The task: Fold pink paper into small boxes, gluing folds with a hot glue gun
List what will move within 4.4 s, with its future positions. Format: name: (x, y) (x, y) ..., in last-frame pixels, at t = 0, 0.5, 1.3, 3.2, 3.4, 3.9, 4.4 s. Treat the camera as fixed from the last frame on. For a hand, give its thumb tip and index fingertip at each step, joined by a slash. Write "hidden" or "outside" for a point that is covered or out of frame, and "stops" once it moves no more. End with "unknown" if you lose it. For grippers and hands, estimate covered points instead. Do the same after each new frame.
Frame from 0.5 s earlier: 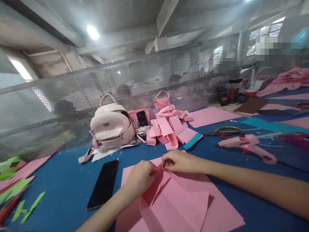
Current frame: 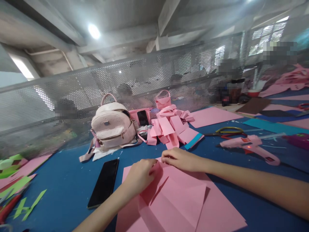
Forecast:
creased pink paper sheet: (171, 195) (166, 198) (176, 206) (171, 172) (178, 192) (186, 204) (185, 204)
left hand: (148, 171)/(153, 174) (148, 175)/(151, 176) (153, 181)/(155, 183) (162, 170)/(169, 163) unknown
right hand: (164, 158)/(167, 165) (161, 166)/(161, 167) (173, 175)/(173, 179) unknown

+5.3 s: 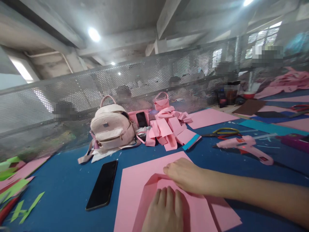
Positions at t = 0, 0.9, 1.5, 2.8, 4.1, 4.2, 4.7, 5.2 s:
creased pink paper sheet: (181, 203) (178, 204) (181, 204) (180, 204) (175, 205) (174, 205) (176, 207) (178, 203)
left hand: (174, 206)/(176, 191) (164, 198)/(167, 185) (174, 204)/(175, 188) (185, 211)/(190, 193) (156, 174)/(158, 175) (156, 173)/(157, 178) (155, 179)/(157, 188) (152, 178)/(159, 174)
right hand: (180, 179)/(173, 180) (182, 179)/(172, 180) (175, 179)/(171, 180) (177, 174)/(177, 178) (169, 173)/(174, 179) (166, 172)/(173, 178) (166, 177)/(172, 184) (169, 171)/(169, 175)

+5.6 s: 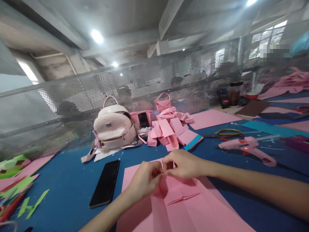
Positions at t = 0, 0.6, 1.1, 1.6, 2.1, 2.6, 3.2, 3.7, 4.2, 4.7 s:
creased pink paper sheet: (181, 204) (176, 195) (178, 205) (176, 205) (174, 203) (173, 201) (174, 201) (175, 204) (175, 197) (175, 200)
left hand: (161, 176)/(164, 180) (153, 168)/(157, 169) (149, 186)/(155, 184) (147, 183)/(152, 181) (147, 179)/(152, 180) (148, 176)/(152, 179) (149, 174)/(153, 175) (153, 189)/(156, 179) (156, 173)/(153, 178) (151, 172)/(152, 178)
right hand: (169, 172)/(167, 175) (175, 161)/(172, 165) (174, 178)/(172, 181) (174, 179)/(170, 181) (176, 173)/(172, 176) (173, 170)/(171, 175) (171, 168)/(168, 173) (173, 168)/(168, 174) (176, 166)/(172, 169) (177, 168)/(174, 170)

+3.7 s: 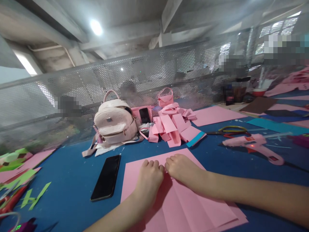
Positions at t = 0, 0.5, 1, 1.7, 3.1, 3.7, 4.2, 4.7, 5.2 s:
creased pink paper sheet: (179, 201) (179, 195) (180, 197) (177, 197) (179, 198) (177, 193) (179, 197) (177, 189) (181, 197)
left hand: (155, 186)/(159, 176) (160, 170)/(157, 174) (154, 168)/(155, 174) (157, 169)/(159, 173) (152, 168)/(154, 173) (148, 168)/(151, 170) (150, 172)/(154, 174) (148, 169)/(151, 167) (154, 175)/(156, 171)
right hand: (177, 164)/(172, 171) (180, 163)/(176, 166) (181, 165)/(178, 167) (173, 168)/(171, 172) (181, 165)/(178, 171) (179, 160)/(176, 163) (181, 160)/(177, 165) (178, 152)/(179, 156) (176, 164)/(179, 170)

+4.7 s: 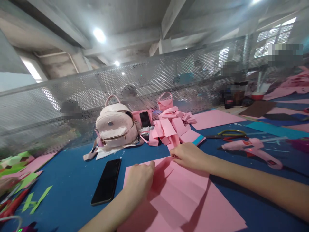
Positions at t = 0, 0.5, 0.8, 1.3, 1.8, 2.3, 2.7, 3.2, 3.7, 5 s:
creased pink paper sheet: (175, 192) (178, 200) (177, 199) (177, 200) (171, 198) (170, 200) (169, 199) (151, 199) (153, 197) (156, 197)
left hand: (146, 172)/(150, 171) (153, 178)/(155, 174) (150, 172)/(157, 170) (155, 178)/(162, 176) (145, 183)/(156, 184) (145, 183)/(157, 183) (149, 178)/(156, 181) (153, 170)/(165, 171) (152, 163)/(163, 160) (160, 163)/(160, 161)
right hand: (176, 156)/(177, 159) (173, 168)/(177, 174) (173, 167)/(173, 172) (172, 169)/(168, 174) (172, 174)/(160, 171) (172, 174)/(160, 173) (168, 171)/(161, 168) (162, 177)/(163, 174) (161, 164)/(163, 165) (162, 165)/(164, 165)

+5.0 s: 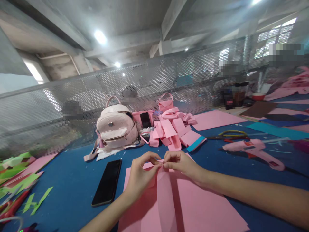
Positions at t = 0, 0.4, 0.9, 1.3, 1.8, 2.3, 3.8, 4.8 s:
creased pink paper sheet: (157, 198) (157, 196) (160, 197) (155, 191) (152, 198) (150, 196) (155, 190) (173, 196)
left hand: (161, 164)/(161, 162) (157, 161)/(158, 166) (159, 166)/(162, 170) (142, 166)/(139, 168) (146, 170)/(141, 173) (146, 170)/(147, 177) (165, 184)/(172, 176) (146, 174)/(151, 176)
right hand: (163, 166)/(165, 166) (163, 161)/(165, 163) (163, 162)/(167, 164) (165, 152)/(168, 154) (157, 167)/(162, 171) (156, 162)/(160, 168) (172, 163)/(168, 164) (174, 166)/(168, 168)

